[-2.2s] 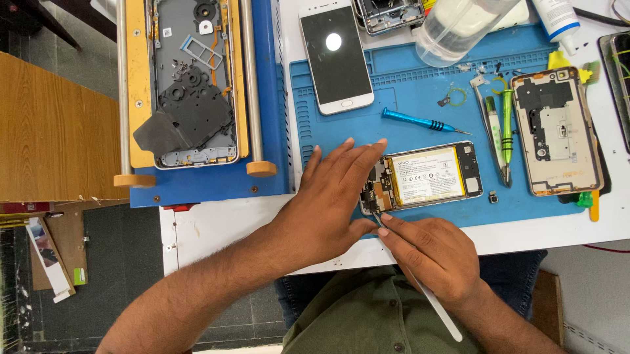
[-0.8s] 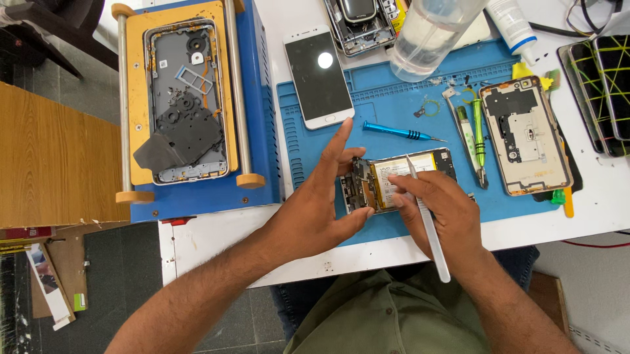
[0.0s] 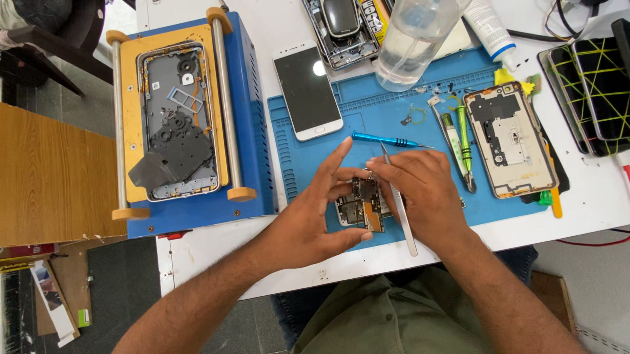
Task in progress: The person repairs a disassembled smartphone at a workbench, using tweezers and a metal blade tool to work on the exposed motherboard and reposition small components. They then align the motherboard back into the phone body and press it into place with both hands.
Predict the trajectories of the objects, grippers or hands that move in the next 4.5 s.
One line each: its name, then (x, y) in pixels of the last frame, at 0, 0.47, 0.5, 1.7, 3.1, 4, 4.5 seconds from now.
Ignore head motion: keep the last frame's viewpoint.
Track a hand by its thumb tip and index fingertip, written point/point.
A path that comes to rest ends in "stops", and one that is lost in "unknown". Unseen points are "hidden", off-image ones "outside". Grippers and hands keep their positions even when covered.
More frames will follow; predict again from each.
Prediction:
small phone motherboard: (368, 204) (365, 202) (366, 202) (367, 208) (381, 192) stops
silver metal blade tool: (398, 201) (395, 205) (395, 205) (400, 204) (468, 231) (447, 229) (443, 231)
left hand: (370, 237)/(347, 141) (364, 228)/(342, 136) (363, 227)/(342, 137) (367, 235)/(347, 142) (352, 200)/(363, 150) (347, 193)/(369, 161) (349, 196)/(372, 163)
right hand: (381, 186)/(373, 165) (381, 185)/(374, 173) (381, 186)/(374, 174) (386, 180)/(382, 176) (419, 207)/(414, 183) (406, 213)/(415, 177) (405, 214)/(412, 181)

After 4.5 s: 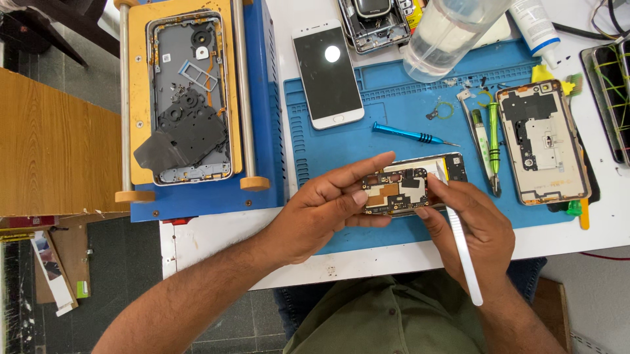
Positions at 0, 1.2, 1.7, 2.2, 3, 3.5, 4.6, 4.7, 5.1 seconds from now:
small phone motherboard: (395, 191) (358, 211) (356, 200) (375, 182) (378, 189) (374, 192) (375, 199) stops
silver metal blade tool: (459, 234) (464, 327) (474, 267) (458, 265) (458, 263) (444, 262) (457, 266) (459, 266) (471, 261)
left hand: (363, 191)/(389, 158) (303, 155)/(399, 157) (308, 146)/(402, 162) (316, 129)/(407, 135) (320, 135)/(414, 141) (315, 135)/(408, 148) (316, 138)/(411, 159) stops
right hand: (418, 213)/(430, 180) (440, 282)/(417, 237) (494, 254)/(440, 214) (417, 239)/(422, 214) (419, 232)/(424, 214) (409, 233)/(413, 214) (415, 240)/(420, 222) (416, 240)/(421, 223) (423, 247)/(422, 228)

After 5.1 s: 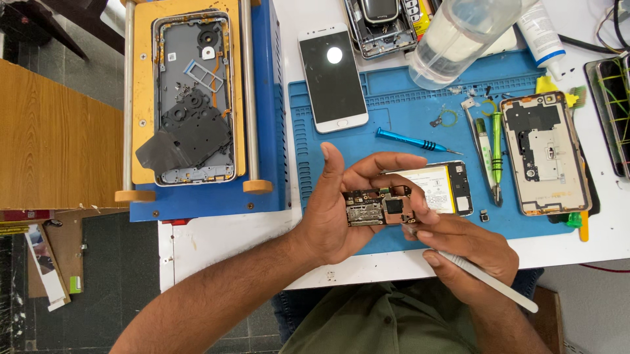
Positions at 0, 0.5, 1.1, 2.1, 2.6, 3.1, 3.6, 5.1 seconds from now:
silver metal blade tool: (471, 269) (459, 269) (454, 270) (451, 271) (443, 276) (439, 276) (434, 276) (450, 283)
left hand: (322, 143)/(415, 169) (322, 144)/(411, 163) (329, 143)/(410, 160) (333, 150)/(408, 167) (335, 151)/(409, 166) (340, 154)/(411, 174) (343, 160)/(412, 182) (340, 158)/(416, 187)
right hand: (422, 253)/(422, 234) (418, 242)/(425, 226) (414, 240)/(421, 225) (415, 238)/(423, 222) (409, 243)/(417, 225) (408, 241)/(416, 230) (406, 240)/(411, 228) (417, 245)/(425, 233)

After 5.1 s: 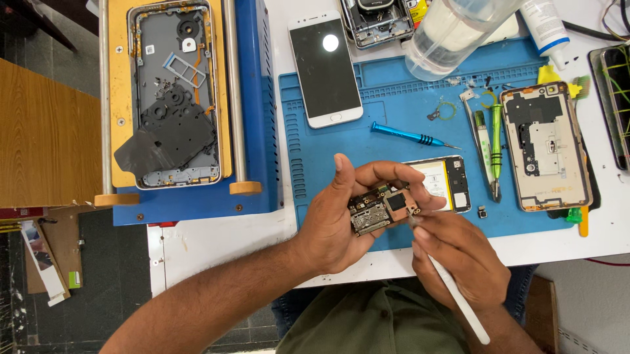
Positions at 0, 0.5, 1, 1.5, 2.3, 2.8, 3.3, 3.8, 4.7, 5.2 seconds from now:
small phone motherboard: (382, 208) (383, 200) (385, 203) (381, 203) (334, 213) (324, 205) (320, 204) (329, 211) (340, 205) (375, 199)
silver metal blade tool: (447, 280) (502, 297) (534, 272) (507, 261) (511, 227) (524, 232) (497, 214) (465, 198) stops
tiny black camera module: (482, 212) (482, 212) (482, 212) (482, 212) (482, 212) (482, 212) (482, 212) (482, 212) (434, 215) (408, 216)
left hand: (334, 155)/(413, 183) (325, 139)/(420, 155) (326, 141)/(423, 157) (328, 143)/(425, 163) (331, 195)/(380, 170) (318, 189)/(367, 164) (312, 189)/(359, 165) (294, 148)/(369, 163) (345, 194)/(365, 160) (365, 199)/(382, 177)
right hand: (413, 242)/(421, 230) (504, 263)/(488, 233) (519, 232)/(526, 233) (493, 218)/(495, 203) (479, 213)/(484, 193) (491, 222)/(486, 208) (460, 218)/(474, 217) (479, 218)/(492, 201) (370, 297)/(367, 286) (419, 218)/(408, 199)

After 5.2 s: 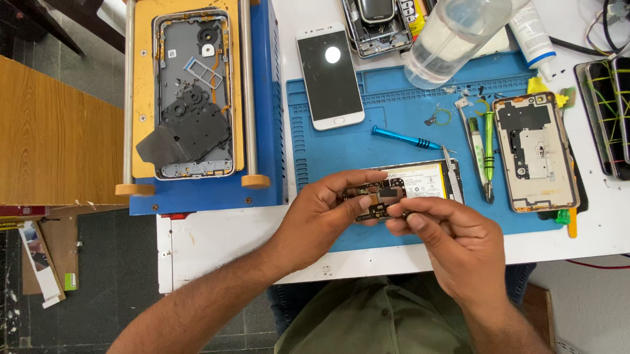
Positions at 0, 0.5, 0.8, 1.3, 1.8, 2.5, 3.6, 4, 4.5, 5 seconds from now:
small phone motherboard: (375, 200) (378, 193) (379, 193) (383, 219) (377, 218) (378, 216) (377, 210) (370, 201) stops
silver metal blade tool: (454, 187) (454, 187) (454, 187) (454, 187) (454, 187) (454, 187) (454, 187) (458, 189) (461, 206) (466, 205)
tiny black camera module: (407, 215) (416, 216) (415, 216) (429, 195) (442, 173) hidden (377, 89) stops
left hand: (366, 199)/(382, 179) (351, 211)/(380, 168) (356, 206)/(381, 172) (376, 219)/(393, 200) (372, 218)/(388, 201) (369, 218)/(384, 200) (366, 215)/(380, 195) (356, 203)/(372, 185) stops
right hand: (416, 219)/(406, 200) (429, 223)/(420, 190) (429, 221)/(421, 196) (474, 174)/(473, 162) (452, 181)/(450, 169) (436, 166)/(430, 153) (429, 155)/(426, 141) (450, 224)/(462, 207) (454, 233)/(460, 207) (458, 234)/(463, 207)

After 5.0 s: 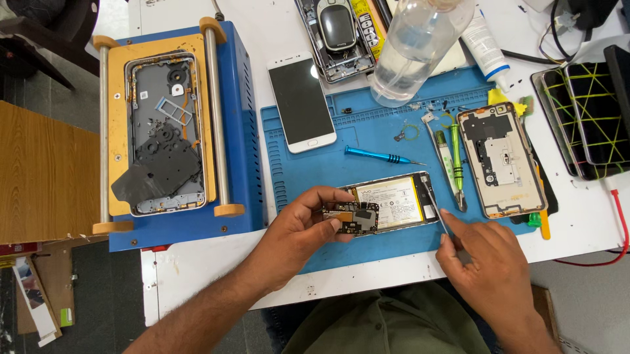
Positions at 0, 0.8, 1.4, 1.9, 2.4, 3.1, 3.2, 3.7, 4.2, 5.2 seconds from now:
small phone motherboard: (350, 217) (361, 217) (370, 221) (382, 220) (392, 208) (380, 213) (379, 213) (373, 217) (358, 226) (374, 208)
silver metal blade tool: (439, 216) (446, 212) (431, 198) stops
left hand: (339, 220)/(351, 202) (344, 220)/(361, 198) (344, 219)/(367, 193) (348, 216)/(367, 190) (342, 221)/(357, 182) (349, 220)/(358, 185) (350, 218)/(358, 183) (355, 223)/(356, 201) (359, 229)/(364, 214) (357, 232)/(362, 185)
right hand: (443, 242)/(445, 215) (453, 235)/(455, 209) (425, 254)/(435, 218) (396, 248)/(407, 204) (404, 240)/(412, 205) (408, 221)/(388, 217) (406, 220)/(388, 217) (395, 224)/(390, 205) (379, 228)/(376, 202) (386, 236)/(403, 181)

